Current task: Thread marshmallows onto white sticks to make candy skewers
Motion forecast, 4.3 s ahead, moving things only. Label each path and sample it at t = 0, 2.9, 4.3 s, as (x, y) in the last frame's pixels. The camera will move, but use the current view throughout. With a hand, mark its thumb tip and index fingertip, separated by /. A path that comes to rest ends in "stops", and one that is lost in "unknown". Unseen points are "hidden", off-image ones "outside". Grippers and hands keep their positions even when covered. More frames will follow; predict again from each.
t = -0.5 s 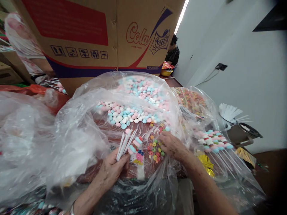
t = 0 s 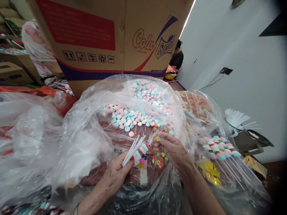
bundle of white sticks: (131, 150) (118, 145) (126, 145)
pink and blue marshmallow skewer: (140, 152) (131, 144) (134, 146)
yellow gummy ring: (158, 139) (136, 134) (141, 137)
left hand: (134, 159)/(131, 169) (129, 151)/(125, 164) (130, 154)/(128, 165)
right hand: (159, 140)/(157, 137) (149, 126)/(146, 127) (145, 131)/(145, 128)

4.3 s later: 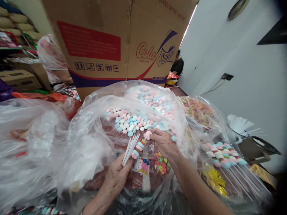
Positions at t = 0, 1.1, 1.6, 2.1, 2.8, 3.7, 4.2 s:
bundle of white sticks: (129, 149) (127, 149) hidden hidden (121, 147) (124, 148) (125, 148)
pink and blue marshmallow skewer: (137, 151) (134, 151) (171, 138) (227, 156) (220, 156) stops
white skewer stick: hidden hidden hidden hidden (133, 143) (135, 148) (136, 149)
pink marshmallow: (148, 136) (138, 140) (176, 127) (225, 147) hidden hidden hidden
right hand: (148, 135)/(148, 133) (141, 143)/(134, 137) (171, 137)/(174, 122) (228, 149)/(223, 143) (149, 136)/(146, 137) (148, 132)/(143, 131) (150, 140)/(149, 142)

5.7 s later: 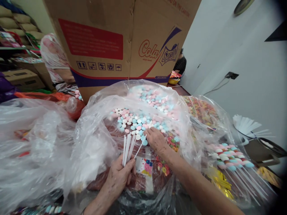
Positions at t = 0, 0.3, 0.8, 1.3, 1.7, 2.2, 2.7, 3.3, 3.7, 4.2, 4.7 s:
bundle of white sticks: (127, 149) (128, 149) (127, 149) (129, 150) (135, 154) (138, 154) (137, 154) (134, 153) (134, 153) (133, 152) (131, 150)
white skewer stick: (139, 149) (138, 151) (137, 151) (139, 152) (146, 153) (147, 152) (146, 153) (143, 153) (143, 154) (141, 154) (140, 152)
white marshmallow: hidden (152, 139) (152, 146) (151, 148) (158, 140) (158, 140) (154, 141) (153, 141) (152, 141) (145, 148) (140, 150)
left hand: (136, 159)/(134, 162) (136, 158)/(135, 161) (136, 158)/(134, 163) (136, 160)/(135, 165) (137, 163)/(138, 169) (138, 165)/(136, 174) (137, 163)/(137, 171) (137, 162)/(135, 173) (137, 162)/(135, 172) (137, 161)/(134, 173) (136, 161)/(135, 168)
right hand: (147, 136)/(145, 136) (156, 140)/(151, 142) (155, 146)/(154, 146) (153, 151)/(150, 153) (159, 140)/(163, 140) (160, 140)/(160, 137) (155, 142)/(152, 138) (156, 144)/(152, 137) (155, 145)/(149, 138) (148, 152)/(142, 143) (164, 141)/(159, 140)

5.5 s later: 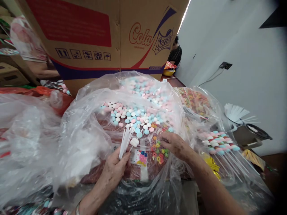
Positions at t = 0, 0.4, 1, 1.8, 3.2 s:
bundle of white sticks: (125, 143) (125, 142) (126, 143) (132, 147) (128, 146)
white skewer stick: (134, 143) (135, 143) (136, 144) (139, 146) (136, 147)
white marshmallow: (135, 142) (135, 142) (136, 143) (139, 146) (136, 147)
right hand: (161, 142)/(161, 145) (158, 141)/(157, 146) (154, 143)/(148, 143) (150, 135)/(146, 134) (140, 149)/(131, 142)

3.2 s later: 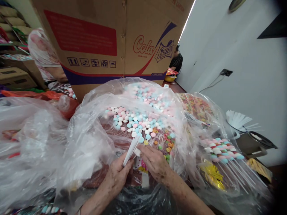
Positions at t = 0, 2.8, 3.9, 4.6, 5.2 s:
right hand: (142, 154)/(133, 146) (143, 138)/(141, 138) (148, 137)/(143, 136) (148, 133)/(148, 130) (144, 138)/(143, 132)

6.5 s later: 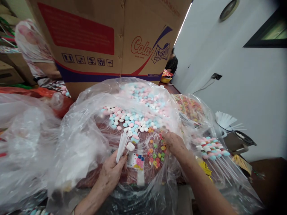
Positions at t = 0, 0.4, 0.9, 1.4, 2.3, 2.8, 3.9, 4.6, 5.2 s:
bundle of white sticks: (122, 147) (122, 147) (124, 147) (127, 148) (126, 150) (119, 146) (125, 146) (124, 146) (122, 146)
white skewer stick: (131, 146) (131, 146) (132, 146) (135, 148) (134, 152) (129, 145) (132, 147) (132, 147) (130, 148)
white marshmallow: (130, 146) (131, 147) (131, 147) (134, 149) (133, 153) (129, 147) (131, 148) (131, 148) (129, 149)
blue and pink marshmallow: (135, 140) (135, 140) (136, 140) (138, 142) (138, 148) (133, 140) (136, 141) stops
orange gummy ring: (151, 130) (151, 130) (148, 132) (145, 135) (141, 144) (136, 136) (139, 136) (139, 137) hidden
white marshmallow: hidden hidden hidden hidden hidden hidden (144, 128) (141, 132) (136, 136)
left hand: (126, 156)/(126, 163) (127, 156)/(128, 160) (127, 156)/(129, 157) (128, 157)/(131, 159) (128, 158)/(126, 168) (126, 154)/(124, 161) (128, 155)/(129, 157) (127, 155)/(128, 159) (126, 155)/(125, 163)
right hand: (165, 140)/(162, 141) (153, 133)/(151, 133) (151, 134)/(148, 135) (146, 135)/(145, 133) (142, 145)/(138, 143) (147, 132)/(145, 132) (144, 128)/(144, 127) (142, 132)/(141, 128) (139, 138)/(133, 134)

